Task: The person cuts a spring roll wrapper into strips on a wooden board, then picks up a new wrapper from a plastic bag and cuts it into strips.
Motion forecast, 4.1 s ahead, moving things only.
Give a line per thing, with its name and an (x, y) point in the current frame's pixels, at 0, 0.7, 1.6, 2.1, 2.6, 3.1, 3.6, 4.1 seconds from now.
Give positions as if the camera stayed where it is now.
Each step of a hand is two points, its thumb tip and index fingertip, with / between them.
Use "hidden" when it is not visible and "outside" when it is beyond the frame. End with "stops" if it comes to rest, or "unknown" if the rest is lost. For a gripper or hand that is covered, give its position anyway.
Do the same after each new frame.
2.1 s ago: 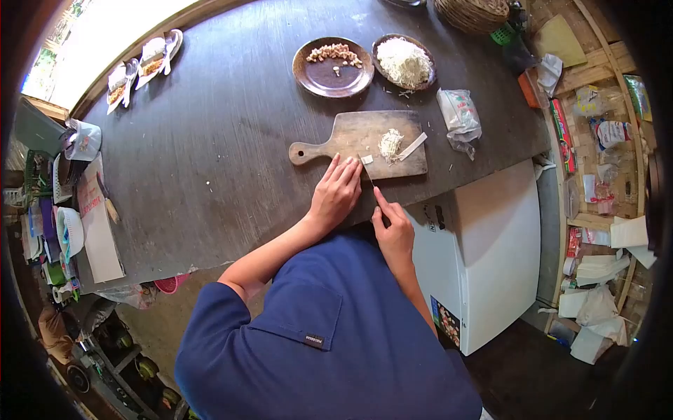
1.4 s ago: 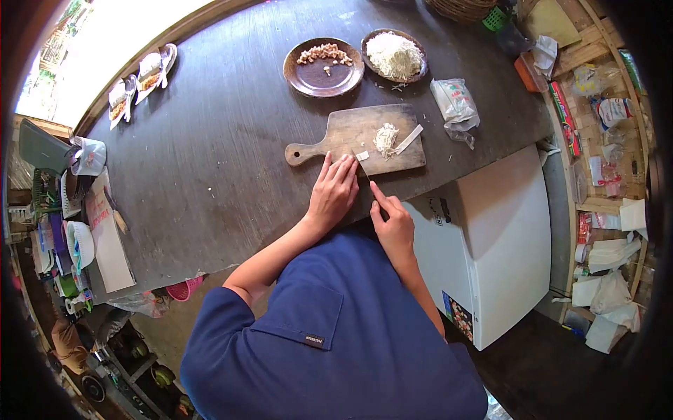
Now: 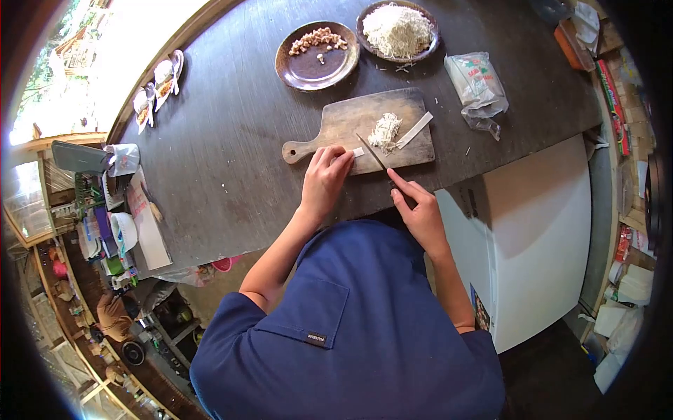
left hand: (351, 162)/(351, 153) (353, 165)/(361, 145) stops
right hand: (393, 193)/(390, 169) (397, 197)/(389, 173) (402, 203)/(396, 179) (399, 201)/(391, 178) (399, 204)/(392, 180) (390, 192)/(383, 169) (388, 193)/(381, 170) (391, 199)/(386, 174)

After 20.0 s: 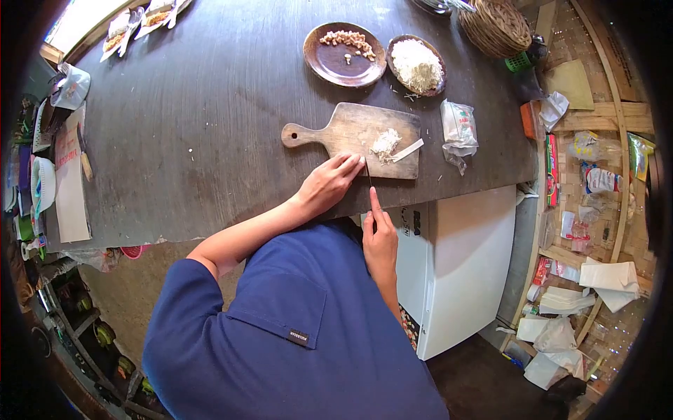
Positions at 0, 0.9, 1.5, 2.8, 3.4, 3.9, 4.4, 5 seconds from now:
small kitchen knife: (371, 186) (369, 177) (368, 177) (366, 178) (365, 172) (367, 180) (365, 176) (365, 173)
right hand: (368, 215)/(373, 188) (365, 205)/(370, 178) (364, 207)/(370, 178) (363, 207)/(368, 181) (361, 200)/(367, 173) (363, 207)/(369, 181) (360, 204)/(366, 178) (361, 201)/(367, 175)

